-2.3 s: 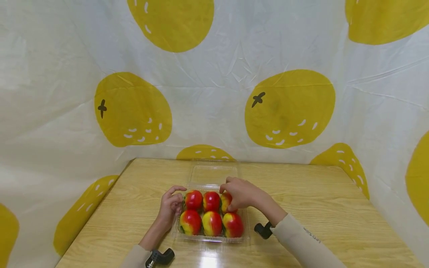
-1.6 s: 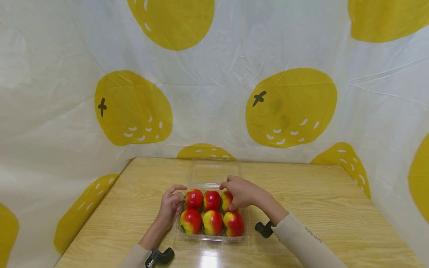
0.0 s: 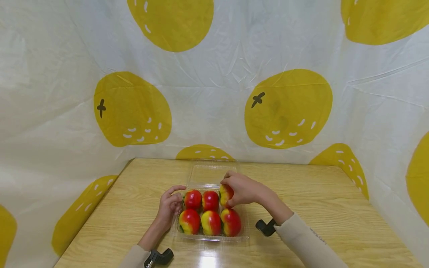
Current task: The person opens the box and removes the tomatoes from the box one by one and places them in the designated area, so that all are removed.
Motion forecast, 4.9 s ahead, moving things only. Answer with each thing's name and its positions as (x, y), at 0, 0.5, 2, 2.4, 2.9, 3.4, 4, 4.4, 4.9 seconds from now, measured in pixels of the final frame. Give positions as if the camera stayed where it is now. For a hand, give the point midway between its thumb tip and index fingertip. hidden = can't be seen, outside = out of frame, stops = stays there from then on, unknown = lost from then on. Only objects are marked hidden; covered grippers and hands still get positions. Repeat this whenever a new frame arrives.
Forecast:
red and yellow tomato: (227, 195) (230, 190) (253, 183) (259, 182) (265, 179) (268, 178) (270, 178) stops
right hand: (229, 196) (232, 191) (257, 182) (265, 181) (270, 179) (273, 177) (275, 176) stops

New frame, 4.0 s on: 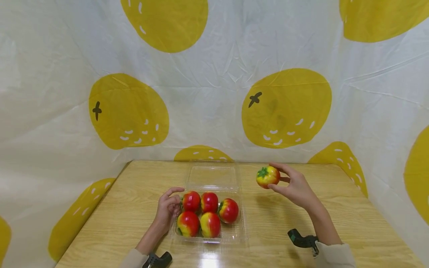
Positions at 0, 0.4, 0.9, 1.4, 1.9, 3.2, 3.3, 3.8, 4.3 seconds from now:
red and yellow tomato: (268, 177) (269, 177) (270, 179) (271, 180) (270, 184) (269, 187) stops
right hand: (273, 176) (275, 177) (277, 177) (278, 178) (278, 182) (277, 186) stops

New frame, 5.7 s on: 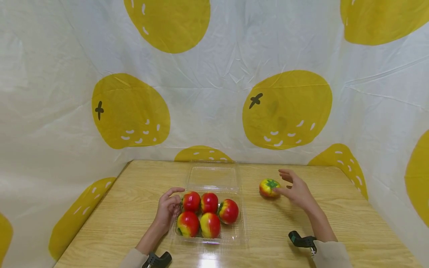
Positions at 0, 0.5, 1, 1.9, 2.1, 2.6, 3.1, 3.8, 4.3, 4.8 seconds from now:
right hand: (281, 180) (274, 176) (266, 178) (245, 189) (239, 193) (233, 202) (230, 207) (226, 214) (227, 214) (227, 211)

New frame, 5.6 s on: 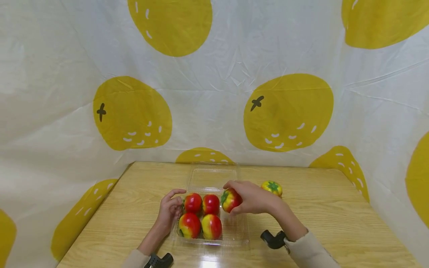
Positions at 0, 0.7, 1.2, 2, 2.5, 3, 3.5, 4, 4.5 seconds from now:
red and yellow tomato: (231, 200) (238, 195) (245, 194) (257, 191) (262, 189) (267, 187) (272, 185) (276, 183) (281, 181)
right hand: (231, 203) (239, 197) (246, 195) (258, 193) (263, 190) (268, 188) (274, 185) (278, 182) (283, 181)

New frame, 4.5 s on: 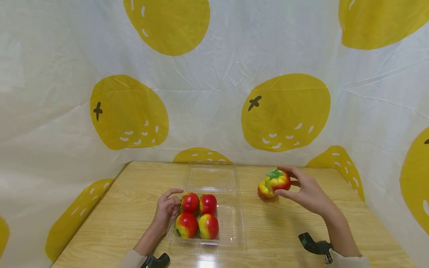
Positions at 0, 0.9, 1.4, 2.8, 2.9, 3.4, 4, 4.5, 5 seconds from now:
red and yellow tomato: (278, 181) (283, 179) (285, 179) (291, 177) (291, 177) (292, 179) (292, 182) (292, 184) (291, 186)
right hand: (280, 181) (286, 179) (289, 178) (297, 176) (298, 176) (298, 177) (297, 179) (297, 182) (296, 184)

